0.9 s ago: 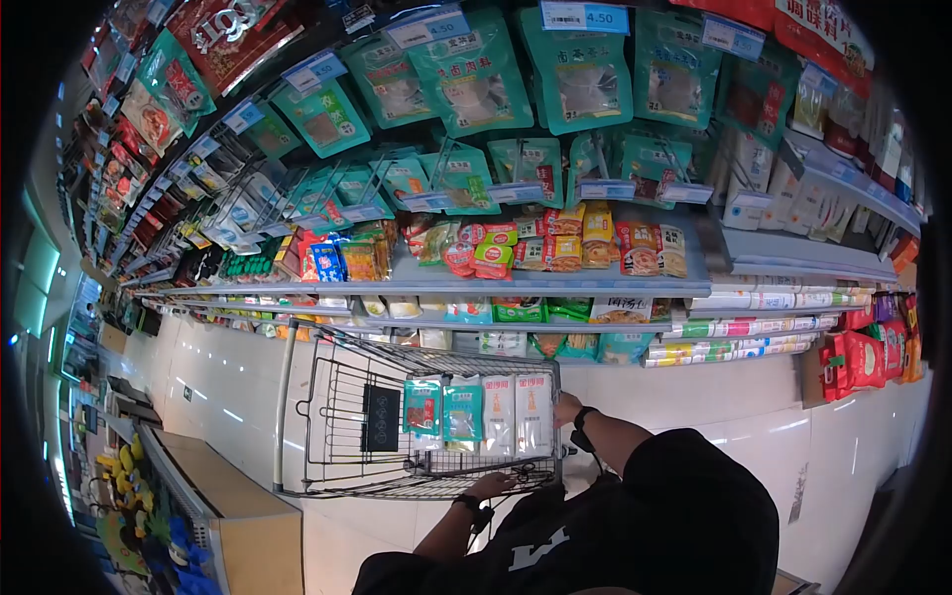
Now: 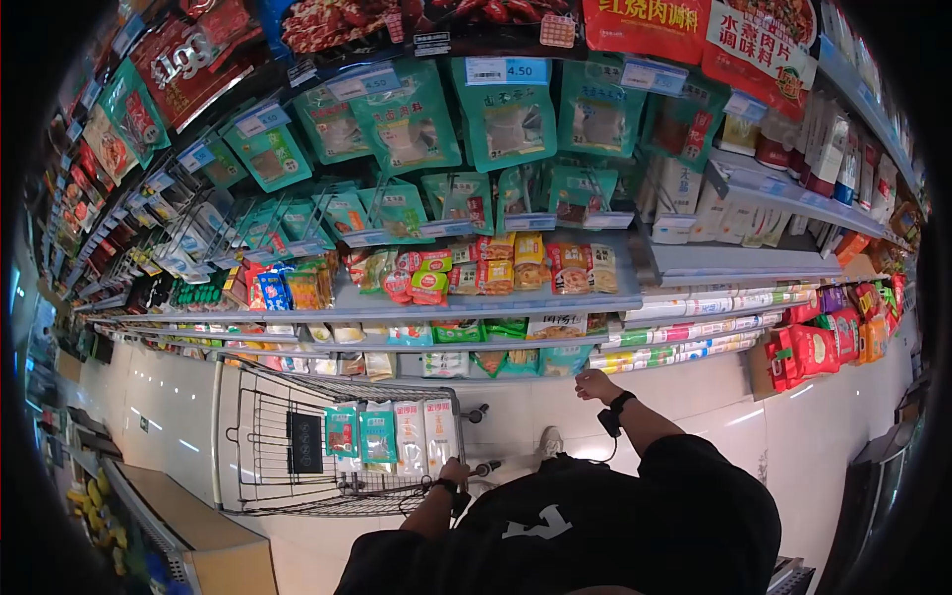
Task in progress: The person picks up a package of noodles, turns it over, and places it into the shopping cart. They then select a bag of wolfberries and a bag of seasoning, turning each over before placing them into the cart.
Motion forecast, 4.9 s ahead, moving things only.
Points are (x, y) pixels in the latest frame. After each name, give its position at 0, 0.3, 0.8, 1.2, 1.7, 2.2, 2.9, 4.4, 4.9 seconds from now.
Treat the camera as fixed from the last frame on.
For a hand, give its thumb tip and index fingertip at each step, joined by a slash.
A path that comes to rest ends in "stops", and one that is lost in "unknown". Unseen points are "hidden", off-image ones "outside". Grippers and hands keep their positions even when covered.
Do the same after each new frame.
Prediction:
teal seasoning bag: (509, 116) (509, 116) (509, 116) (507, 114) (506, 121) (513, 128) (511, 181) (514, 264) (498, 280)
wire shopping cart: (342, 439) (324, 446) stops
left hand: (468, 465)/(458, 465) (433, 432)/(419, 428) (463, 268)/(455, 256) (498, 156)/(473, 139) (496, 132)/(462, 124) (495, 133)/(494, 133) (474, 202)/(489, 201) (473, 283)/(488, 278) (449, 303)/(467, 295)
right hand: (576, 380)/(575, 382) (584, 333)/(580, 329) (604, 228)/(591, 217) (575, 142)/(571, 119) (541, 127)/(544, 118) (550, 125)/(539, 124) (557, 193)/(544, 189) (561, 264)/(544, 265) (545, 286)/(528, 285)

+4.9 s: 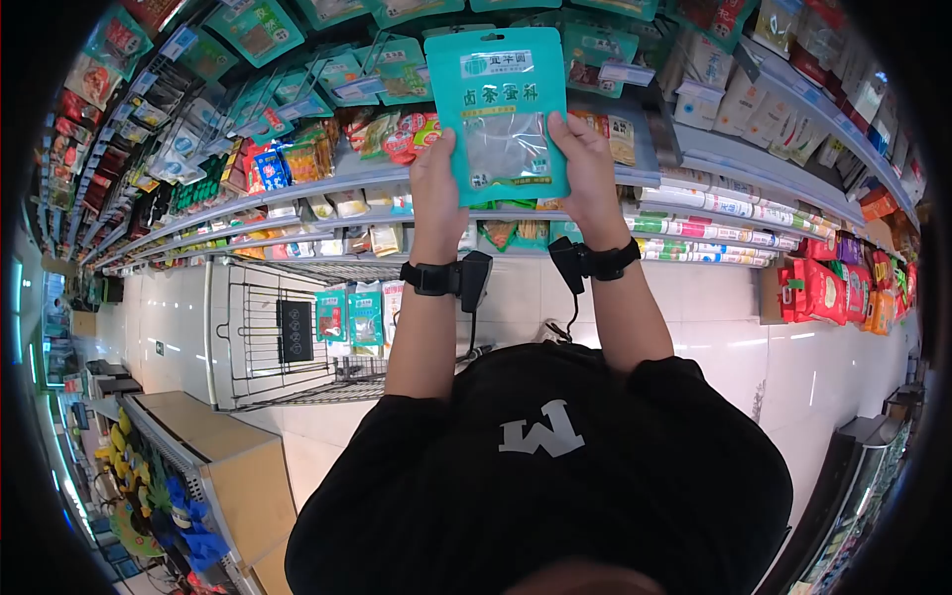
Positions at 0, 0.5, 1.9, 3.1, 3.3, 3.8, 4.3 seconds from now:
teal seasoning bag: (501, 116) (458, 143) (440, 137) (429, 157) (422, 161) (398, 184) (335, 236)
left hand: (444, 132)/(466, 126) (402, 161)/(425, 155) (405, 171)/(428, 173) (372, 177)/(405, 176) (364, 180)/(397, 175) (341, 201)/(373, 188) (293, 249)/(321, 240)
right hand: (553, 116)/(534, 117) (511, 138)/(496, 139) (491, 151)/(526, 120) (480, 159)/(459, 158) (473, 161)/(451, 160) (452, 184)/(429, 182) (372, 235)/(365, 230)

